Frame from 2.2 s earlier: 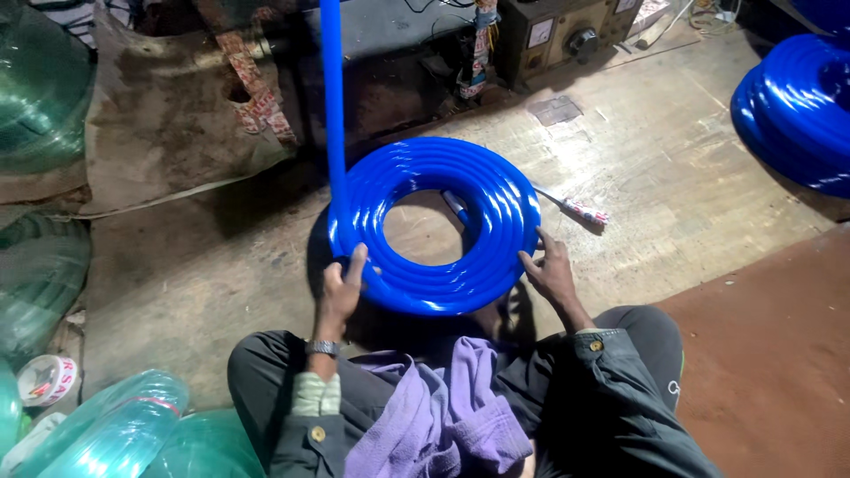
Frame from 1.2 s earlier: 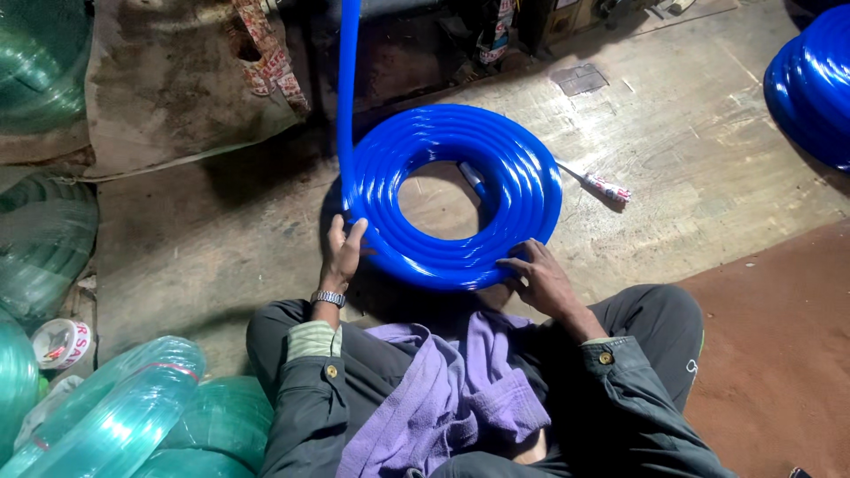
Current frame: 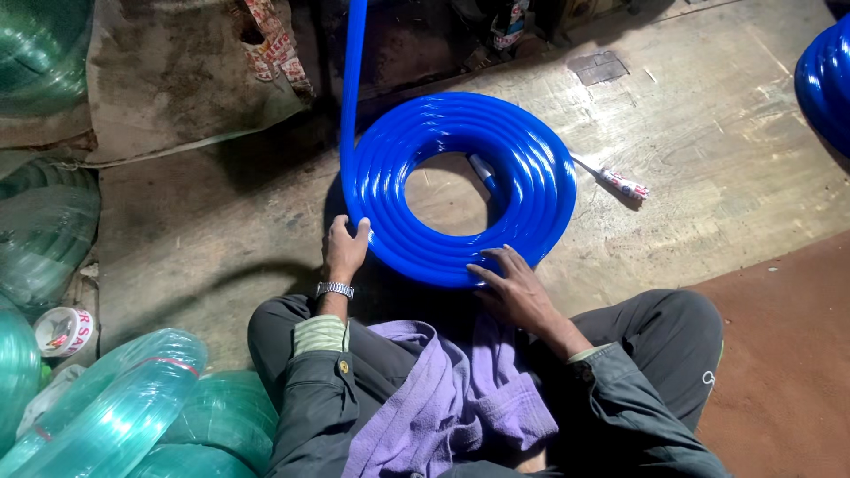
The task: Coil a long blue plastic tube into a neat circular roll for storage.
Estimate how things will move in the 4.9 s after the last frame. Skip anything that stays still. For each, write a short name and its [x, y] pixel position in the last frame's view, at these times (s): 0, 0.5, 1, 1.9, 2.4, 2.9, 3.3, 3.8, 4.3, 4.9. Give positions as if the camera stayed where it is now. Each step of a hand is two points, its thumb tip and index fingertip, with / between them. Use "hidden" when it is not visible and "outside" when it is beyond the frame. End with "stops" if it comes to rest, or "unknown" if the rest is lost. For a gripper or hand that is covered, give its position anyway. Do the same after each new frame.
long blue plastic tube coil: [458, 143] [458, 141] [455, 135] [437, 137] [436, 137] [439, 135] [432, 145] [438, 125] stops
left hand: [364, 218]/[347, 217] [365, 217]/[346, 213] [353, 181]/[325, 172] [349, 158]/[339, 149] [349, 165]/[341, 155] [351, 168]/[343, 157] [351, 157]/[346, 144] [351, 156]/[354, 136] stops
right hand: [476, 293]/[470, 269] [472, 294]/[466, 269] [464, 293]/[459, 259] [401, 272]/[387, 244] [402, 269]/[388, 251] [394, 269]/[391, 260] [427, 151]/[421, 120] outside outside outside

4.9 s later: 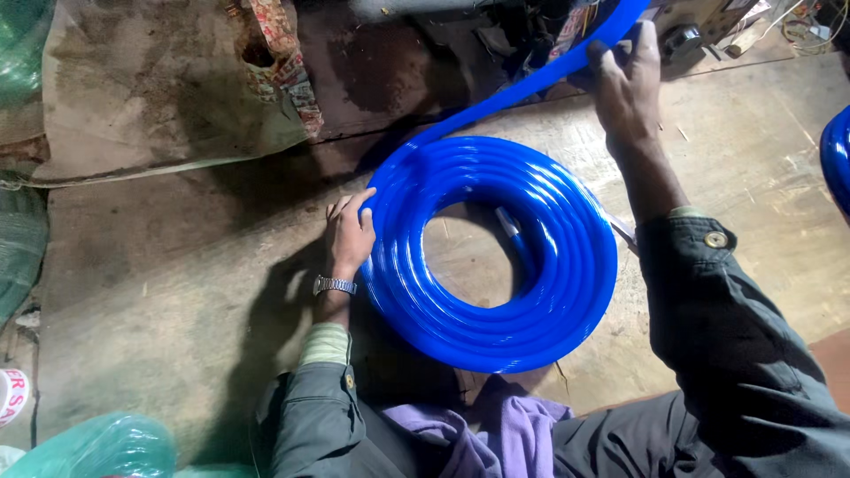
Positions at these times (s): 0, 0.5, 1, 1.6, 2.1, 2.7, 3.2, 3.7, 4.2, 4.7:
right hand: [596, 40]/[605, 31] [589, 74]/[594, 68] [574, 94]/[585, 91] [567, 110]/[583, 100] [567, 113]/[585, 106] [581, 100]/[591, 90] [622, 112]/[632, 92] [621, 144]/[637, 131] [619, 169]/[634, 155] [606, 190]/[626, 180]

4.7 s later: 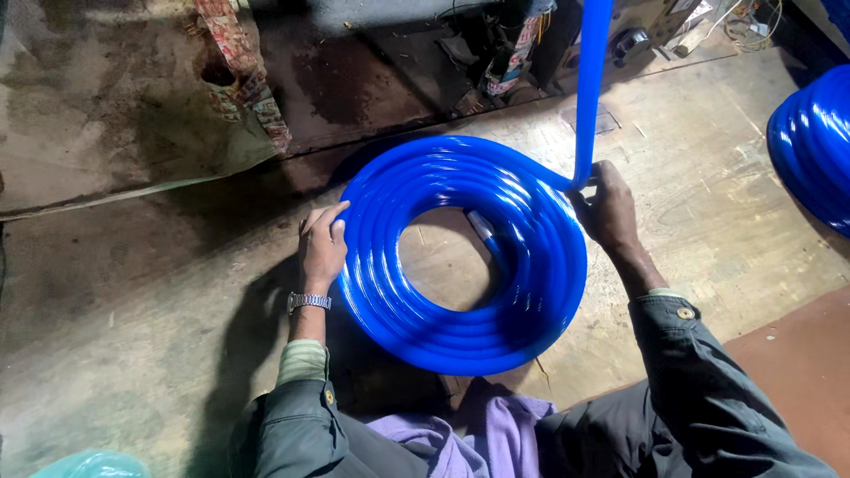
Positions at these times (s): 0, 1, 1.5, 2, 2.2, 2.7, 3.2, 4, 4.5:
long blue plastic tube coil: [456, 195] [459, 198] [463, 200] [497, 203] [510, 204] [511, 203] [520, 202] [495, 201] [488, 202]
left hand: [341, 223]/[349, 201] [321, 216]/[323, 195] [386, 169]/[383, 153] [585, 69]/[538, 30] [596, 124]/[572, 99] [513, 251]/[543, 244] [518, 268]/[515, 306] [491, 270]/[500, 296] [494, 273]/[497, 290]
right hand: [566, 187]/[584, 176] [570, 221]/[577, 201] [570, 243]/[580, 215] [571, 248]/[572, 220] [585, 241]/[578, 214] [571, 210]/[561, 211] [584, 212]/[581, 187] [556, 227]/[570, 213] [559, 241]/[569, 216]

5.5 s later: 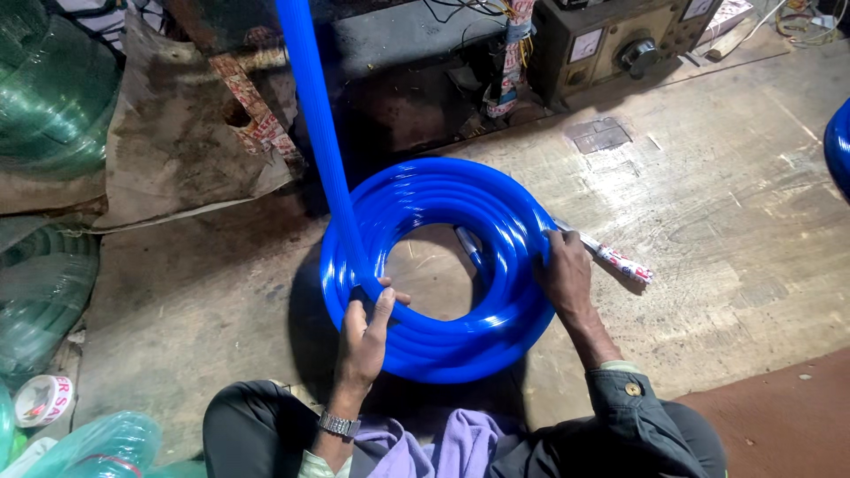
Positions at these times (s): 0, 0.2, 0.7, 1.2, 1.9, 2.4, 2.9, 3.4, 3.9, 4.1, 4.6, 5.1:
long blue plastic tube coil: [436, 214] [436, 213] [439, 214] [444, 216] [445, 215] [443, 217] [434, 217] [431, 216] [425, 215] [423, 217] stops
left hand: [388, 289]/[393, 284] [387, 289]/[392, 280] [388, 289]/[392, 288] [387, 307]/[376, 292] [385, 303]/[373, 311] [358, 291]/[328, 268] [346, 285]/[342, 290] [345, 282]/[336, 279] [346, 284]/[333, 279] [345, 282]/[332, 281] [353, 287]/[332, 273] [335, 237]/[316, 224]
right hand: [539, 256]/[545, 233] [540, 257]/[544, 239] [493, 295]/[488, 279] [490, 336]/[483, 326] [505, 340]/[496, 332] [495, 349]/[485, 336] [494, 351]/[487, 343] [485, 355]/[483, 344] [460, 365]/[461, 354] [461, 365]/[463, 354] [434, 361]/[436, 347] [397, 351]/[397, 331]

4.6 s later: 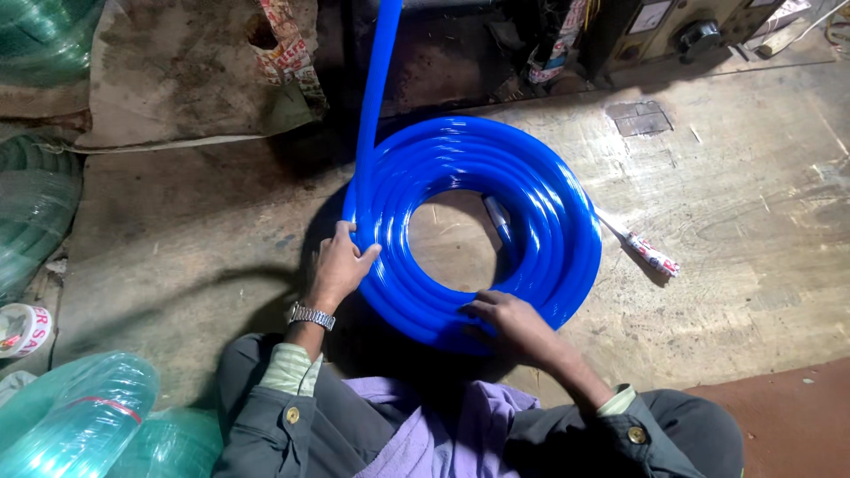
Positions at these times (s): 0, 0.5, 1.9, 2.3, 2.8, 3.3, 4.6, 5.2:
left hand: [380, 247]/[357, 230] [369, 191]/[348, 174] [364, 211]/[359, 189] [368, 214]/[368, 193] stops
right hand: [464, 333]/[466, 319] [422, 319]/[423, 299] [415, 326]/[409, 304] [412, 326]/[405, 304] [413, 324]/[409, 303] [475, 42]/[491, 0] [549, 98]/[559, 90] [536, 109]/[559, 103]

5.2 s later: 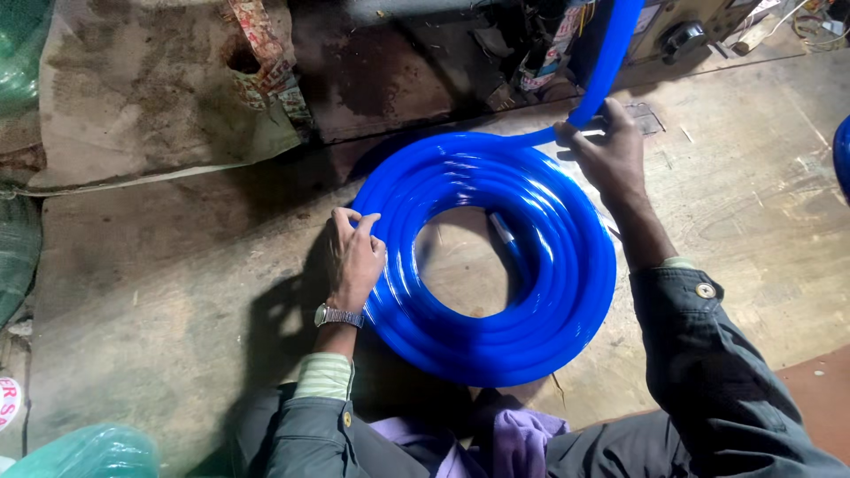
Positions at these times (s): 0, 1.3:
left hand: [373, 242]/[377, 221] [350, 238]/[360, 215]
right hand: [554, 123]/[576, 115] [551, 150]/[578, 150]

